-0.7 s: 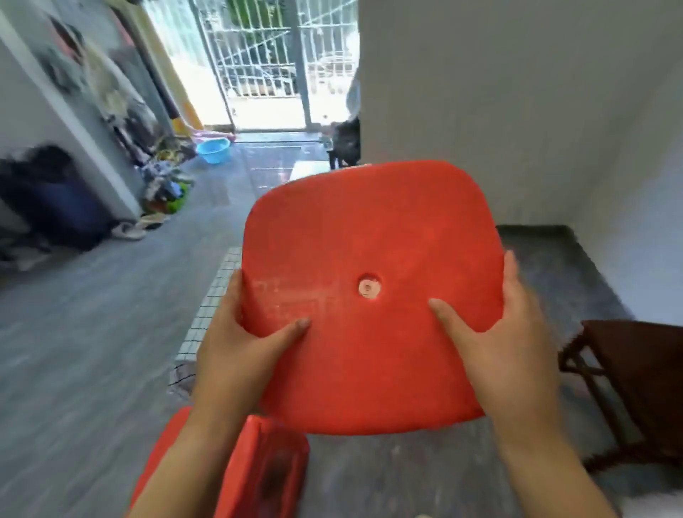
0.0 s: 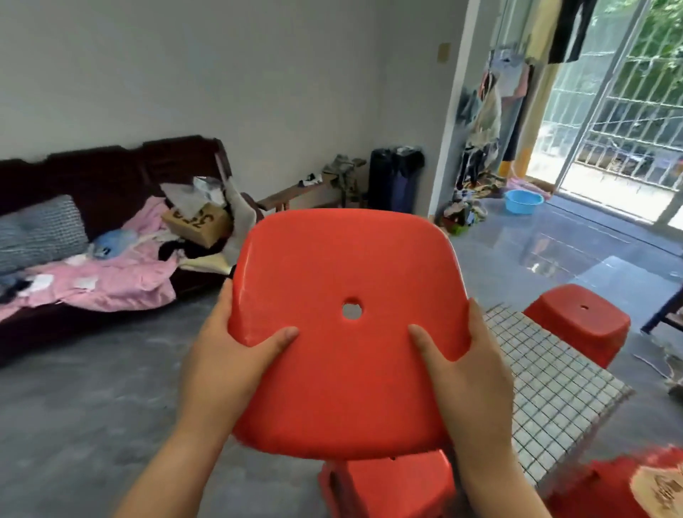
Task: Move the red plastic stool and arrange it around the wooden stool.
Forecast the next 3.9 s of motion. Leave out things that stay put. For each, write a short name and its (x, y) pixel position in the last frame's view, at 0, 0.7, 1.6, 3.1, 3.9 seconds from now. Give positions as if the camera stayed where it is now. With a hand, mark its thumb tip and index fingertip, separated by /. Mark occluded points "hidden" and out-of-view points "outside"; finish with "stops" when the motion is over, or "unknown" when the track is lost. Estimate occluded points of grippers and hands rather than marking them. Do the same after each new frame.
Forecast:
red plastic stool: (351, 331) (220, 277) (263, 205) (418, 268) (419, 283)
left hand: (300, 327)/(240, 266) (191, 274)/(149, 253) (245, 192)/(230, 179) (410, 258)/(409, 251) (404, 281)/(409, 267)
right hand: (412, 326)/(470, 288) (259, 261)/(292, 243) (296, 199)/(316, 197) (426, 277)/(446, 283) (421, 295)/(442, 294)

